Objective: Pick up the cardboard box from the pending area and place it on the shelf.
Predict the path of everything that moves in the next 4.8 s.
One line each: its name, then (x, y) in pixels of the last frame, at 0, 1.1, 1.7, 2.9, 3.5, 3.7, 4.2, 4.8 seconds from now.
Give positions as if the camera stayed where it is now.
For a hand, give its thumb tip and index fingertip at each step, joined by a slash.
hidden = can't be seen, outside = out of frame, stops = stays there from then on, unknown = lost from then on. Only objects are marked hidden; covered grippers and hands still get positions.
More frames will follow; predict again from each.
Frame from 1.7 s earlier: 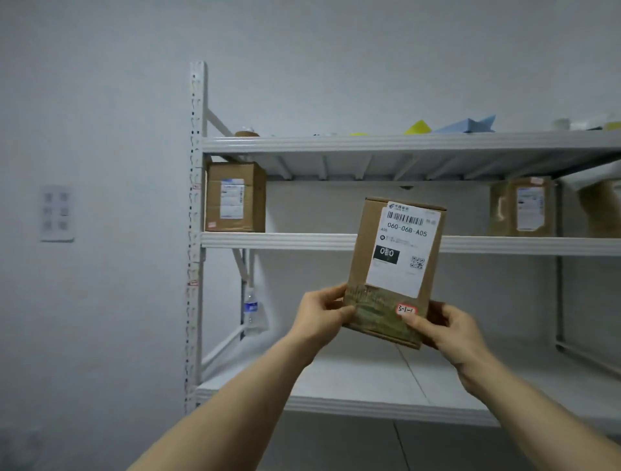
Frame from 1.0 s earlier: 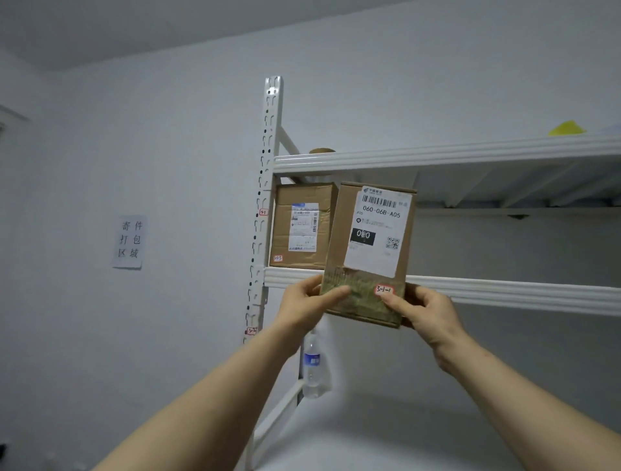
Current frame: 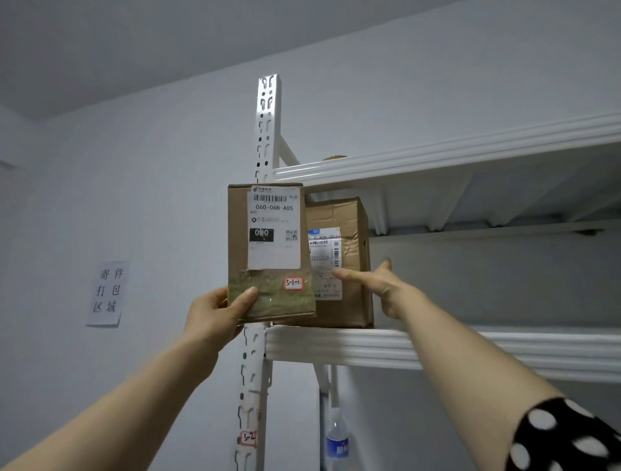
flat cardboard box with 060 label and green tape: (270, 253) (389, 249) (410, 257) (312, 268) stops
large cardboard box with blue and white label: (336, 262) (544, 246) (572, 244) (572, 244) (572, 244) (572, 244) (584, 244) (565, 251)
left hand: (255, 288)/(257, 293) (388, 286)/(384, 294) (412, 295)/(403, 310) (276, 304)/(291, 302) (275, 307)/(283, 316) (308, 297)/(319, 290) (572, 312)/(521, 318) (541, 313)/(524, 329)
right hand: (333, 271)/(387, 260) (592, 258)/(562, 255) (573, 269)/(534, 249) (318, 308)/(330, 303) (319, 307)/(337, 286) (348, 289)/(365, 257) outside (601, 306)/outside

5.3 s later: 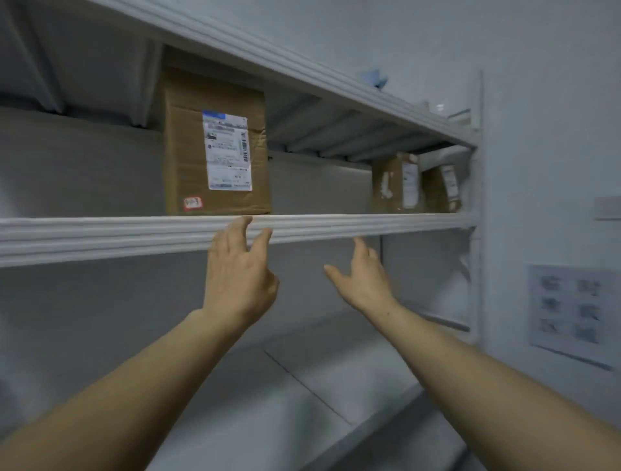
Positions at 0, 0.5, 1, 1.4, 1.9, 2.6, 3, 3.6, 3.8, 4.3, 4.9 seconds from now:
left hand: (267, 269)/(263, 221) outside unknown
right hand: (325, 263)/(357, 232) outside unknown

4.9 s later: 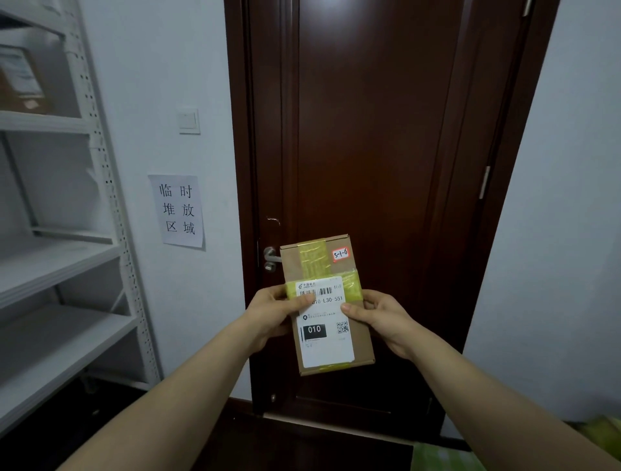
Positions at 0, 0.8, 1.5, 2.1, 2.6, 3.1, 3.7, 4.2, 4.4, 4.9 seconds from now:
cardboard box with yellow tape cross and 010 label: (327, 305) (244, 306) outside hidden outside outside outside outside stops
left hand: (316, 298)/(309, 294) (225, 319)/(217, 301) outside unknown
right hand: (339, 309)/(340, 298) (261, 280)/(253, 287) outside unknown

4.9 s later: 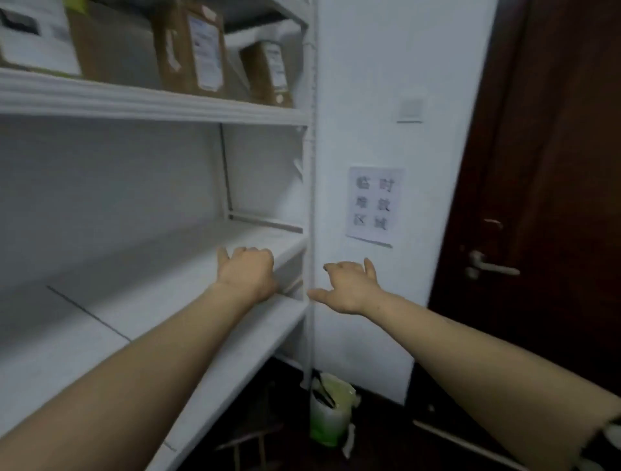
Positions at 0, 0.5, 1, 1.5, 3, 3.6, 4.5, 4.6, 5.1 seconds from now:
left hand: (268, 277)/(260, 266) outside unknown
right hand: (305, 286)/(326, 264) outside unknown

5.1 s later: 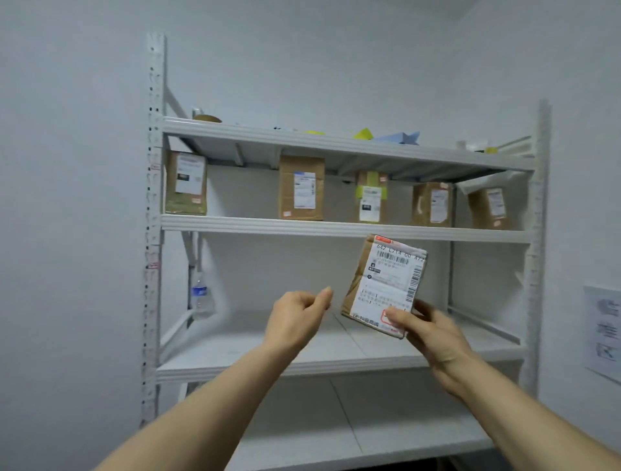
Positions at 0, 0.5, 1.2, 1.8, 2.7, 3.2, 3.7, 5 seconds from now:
small cardboard box with red and white label: (384, 286) (253, 219) (230, 194) (223, 199) stops
left hand: (333, 287)/(331, 317) (196, 239)/(198, 238) (191, 225)/(195, 213) (196, 220)/(196, 212) (195, 238)/(192, 213) (314, 321)/(318, 289) outside unknown
right hand: (383, 316)/(389, 299) (249, 238)/(257, 227) (229, 206)/(236, 198) (225, 211)/(225, 207) (232, 238)/(242, 221) (337, 347)/(356, 343) unknown

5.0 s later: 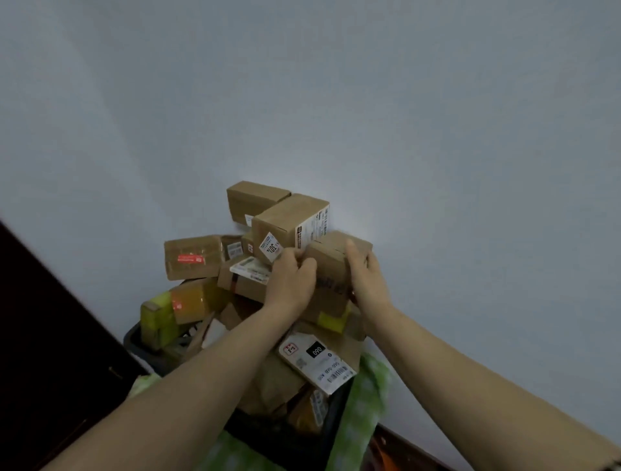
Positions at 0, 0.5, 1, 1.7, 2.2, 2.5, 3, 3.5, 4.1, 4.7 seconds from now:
long cardboard box with blue Plant Pro print: (337, 262) (320, 251) hidden hidden hidden hidden hidden hidden hidden hidden
left hand: (311, 260)/(309, 255) (297, 267)/(305, 265) unknown
right hand: (347, 238)/(354, 247) (364, 264)/(356, 242) unknown

